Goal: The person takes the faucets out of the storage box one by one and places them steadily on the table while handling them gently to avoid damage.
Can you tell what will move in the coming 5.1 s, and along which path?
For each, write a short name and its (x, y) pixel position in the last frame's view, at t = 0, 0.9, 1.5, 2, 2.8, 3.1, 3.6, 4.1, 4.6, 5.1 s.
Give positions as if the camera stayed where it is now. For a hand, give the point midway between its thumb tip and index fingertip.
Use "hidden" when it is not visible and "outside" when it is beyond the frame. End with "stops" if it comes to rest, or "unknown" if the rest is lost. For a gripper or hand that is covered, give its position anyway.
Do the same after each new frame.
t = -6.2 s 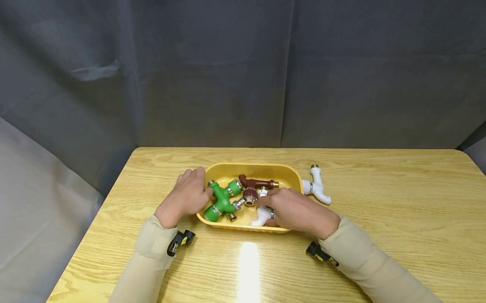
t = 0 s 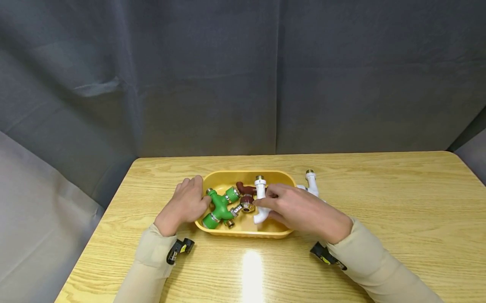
white plastic faucet: (263, 210) (265, 209) (266, 208) (267, 208) (269, 206) (270, 205) (271, 204) (273, 203) (275, 203) (277, 202)
right hand: (268, 208) (271, 208) (271, 207) (273, 206) (276, 204) (276, 204) (277, 203) (279, 204) stops

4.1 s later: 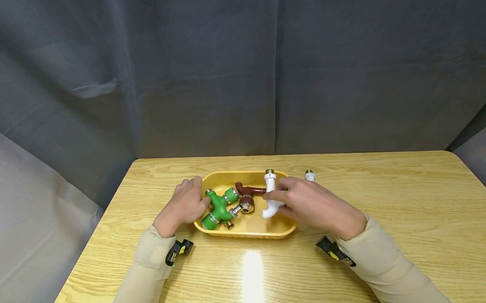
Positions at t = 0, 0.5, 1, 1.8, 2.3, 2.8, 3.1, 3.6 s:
white plastic faucet: (272, 204) (274, 203) (276, 202) (281, 197) (286, 191) (292, 186) (295, 183) (298, 179)
right hand: (278, 204) (279, 203) (280, 202) (287, 198) (293, 192) (296, 187) (299, 185) (303, 182)

